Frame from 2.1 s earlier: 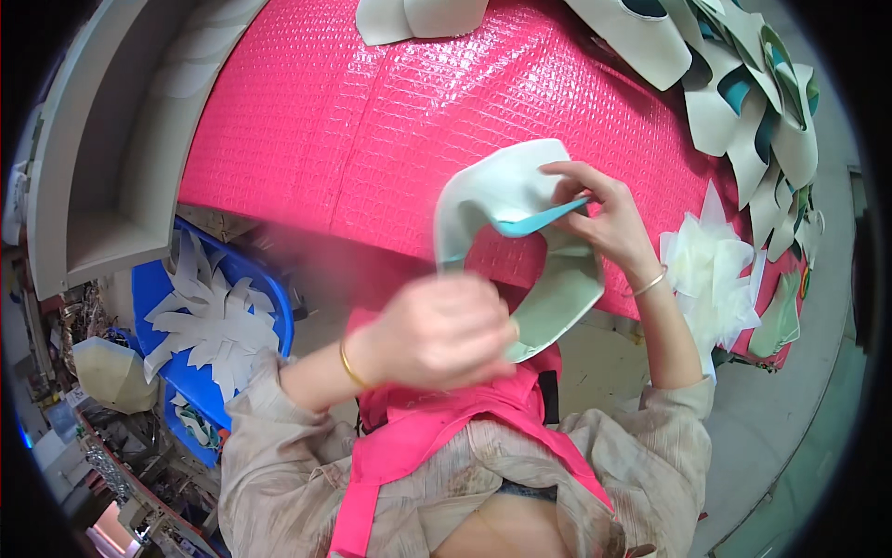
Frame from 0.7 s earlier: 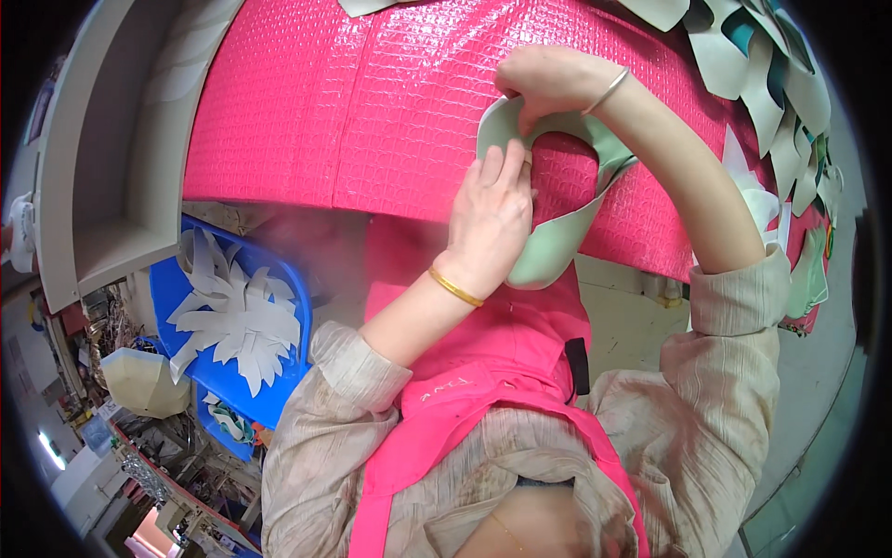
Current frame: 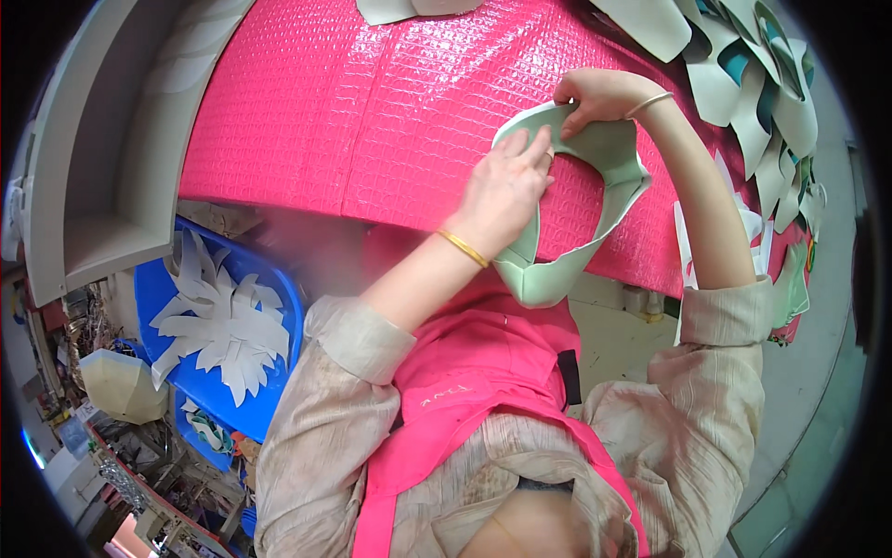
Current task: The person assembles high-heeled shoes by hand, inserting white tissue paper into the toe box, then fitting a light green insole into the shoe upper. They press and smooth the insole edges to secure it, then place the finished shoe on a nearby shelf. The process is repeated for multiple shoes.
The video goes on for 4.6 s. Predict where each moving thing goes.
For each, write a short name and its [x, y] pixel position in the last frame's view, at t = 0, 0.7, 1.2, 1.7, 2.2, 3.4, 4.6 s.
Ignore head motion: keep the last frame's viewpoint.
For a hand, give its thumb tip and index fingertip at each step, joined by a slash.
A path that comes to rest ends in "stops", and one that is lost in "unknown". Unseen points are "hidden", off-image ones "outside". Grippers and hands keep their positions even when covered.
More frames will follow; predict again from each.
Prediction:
light green shoe upper: [574, 195] [585, 183] [588, 210] [585, 213] [587, 203] [598, 210] [587, 206]
left hand: [547, 179]/[550, 147] [559, 234]/[557, 201] [545, 226]/[553, 186] [564, 213]/[572, 180] [583, 200]/[578, 183] [638, 163]/[634, 156] [560, 213]/[569, 176]
right hand: [564, 134]/[558, 110] [614, 155]/[602, 139] [576, 162]/[567, 141] [568, 153]/[572, 130] [597, 141]/[593, 120] [625, 225]/[618, 205] [594, 151]/[616, 143]

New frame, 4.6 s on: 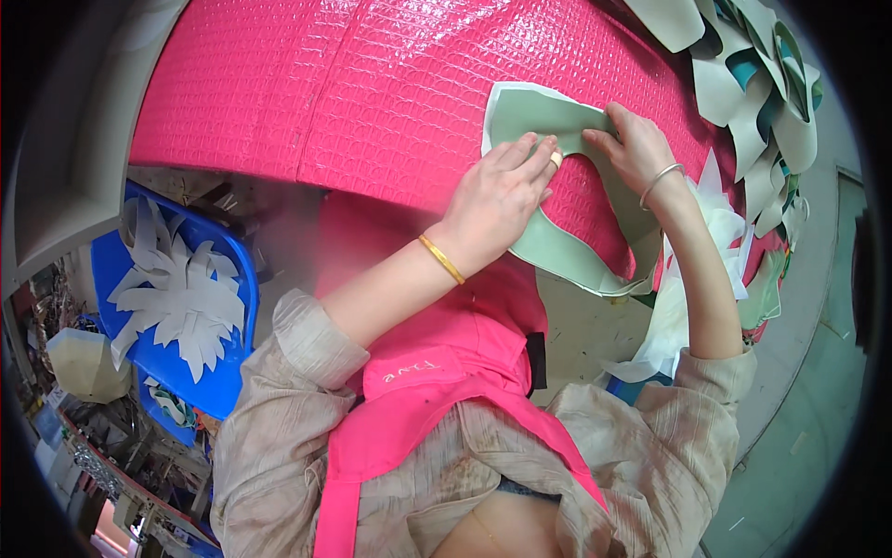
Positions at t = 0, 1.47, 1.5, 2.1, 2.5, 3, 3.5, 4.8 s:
light green shoe upper: [571, 188] [581, 182] [580, 181] [576, 186] [576, 192] [568, 174] [556, 177] [508, 76]
left hand: [543, 193]/[558, 155] [585, 188]/[596, 155] [587, 187]/[597, 155] [580, 181]/[597, 168] [575, 182]/[597, 165] [551, 173]/[574, 141] [464, 143]/[484, 118] [500, 26]/[508, 36]
right hand: [585, 131]/[609, 127] [634, 164]/[643, 123] [635, 174]/[645, 129] [609, 235]/[594, 182] [605, 254]/[587, 205] [572, 233]/[590, 170] [614, 165]/[627, 127] [499, 89]/[516, 131]

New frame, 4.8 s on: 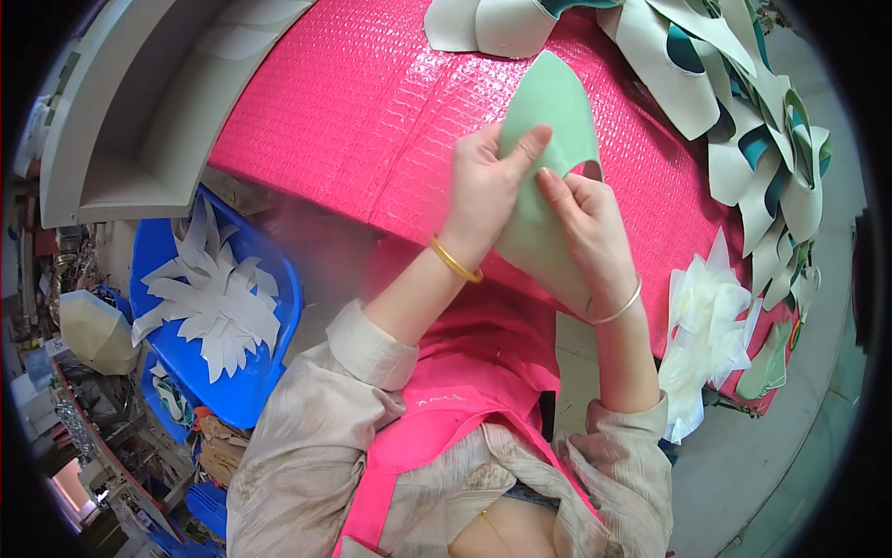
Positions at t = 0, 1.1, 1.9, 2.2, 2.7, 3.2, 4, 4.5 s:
light green shoe upper: [549, 167] [605, 235] [595, 210] [631, 230] [583, 222] [555, 185] [546, 204] [551, 206]
left hand: [547, 128]/[552, 135] [595, 151]/[588, 135] [507, 378]/[526, 334] [565, 240]/[578, 178] [580, 219]/[584, 198] [545, 194]/[555, 196] [517, 164]/[532, 174] [527, 153]/[536, 184]
right hand: [541, 177]/[550, 212] [660, 224]/[644, 215] [670, 199]/[649, 188] [714, 235]/[695, 203] [588, 251]/[592, 238] [546, 247]/[574, 253] [538, 260]/[549, 254] [551, 256]/[546, 253]

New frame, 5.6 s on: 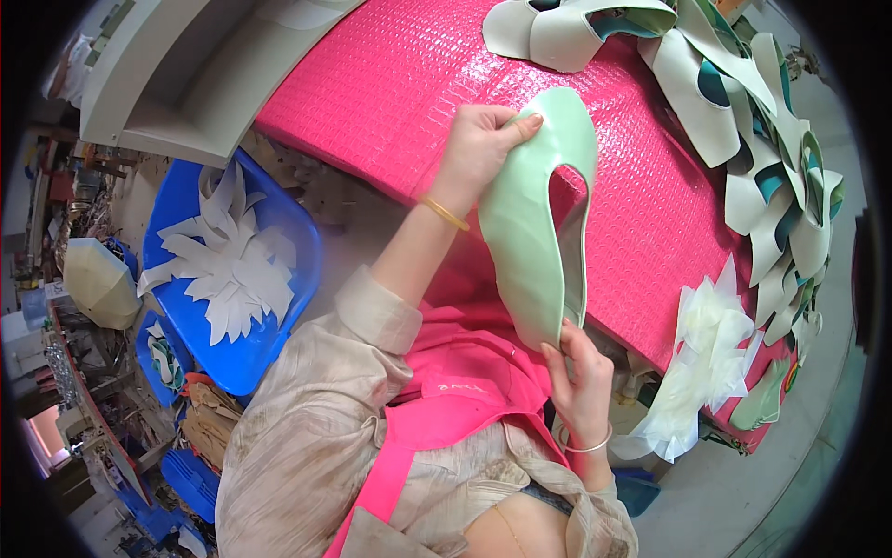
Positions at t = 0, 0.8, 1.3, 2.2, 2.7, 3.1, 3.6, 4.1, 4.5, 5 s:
light green shoe upper: [539, 216] [617, 215] [829, 405] hidden hidden hidden hidden hidden hidden hidden
white shoe upper with green heel lining: [569, 35] [569, 35] [569, 35] [565, 19] outside [661, 51] [598, 248] [548, 197] [606, 202] [606, 202]
white tissue paper sheet: hidden [754, 351] [754, 351] [754, 351] [754, 351] [754, 351] [754, 351] [754, 351] [747, 350] [799, 402]
left hand: [541, 116]/[540, 133] [555, 182]/[566, 172] [492, 146]/[507, 136] [643, 42]/[642, 37] outside [609, 22]/[653, 18] [535, 250]/[573, 196] [560, 131]/[573, 102] [711, 283]/[734, 288] [715, 372]/[718, 369]
right hand: [545, 347]/[553, 335] [646, 339]/[649, 338] [801, 403]/[802, 406] [781, 234]/[781, 220] [664, 2]/outside [633, 46]/[587, 49] [633, 289]/[612, 243] [705, 323]/[704, 311] [748, 362]/[757, 363] [793, 408]/[792, 405]

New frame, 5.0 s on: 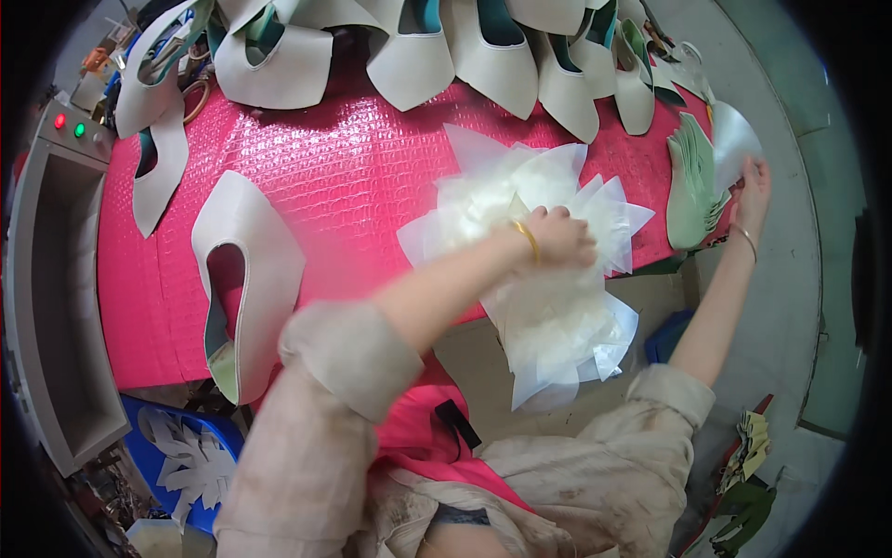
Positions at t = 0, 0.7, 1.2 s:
white shoe upper with green heel lining: [254, 272] [254, 272] [242, 339]
white tissue paper sheet: [733, 142] [311, 211] [279, 303]
left hand: [576, 235]/[583, 223] [177, 180]/[190, 189] [231, 339]/[207, 305]
right hand: [732, 157]/[728, 155] [304, 201]/[296, 206] [272, 281]/[268, 289]

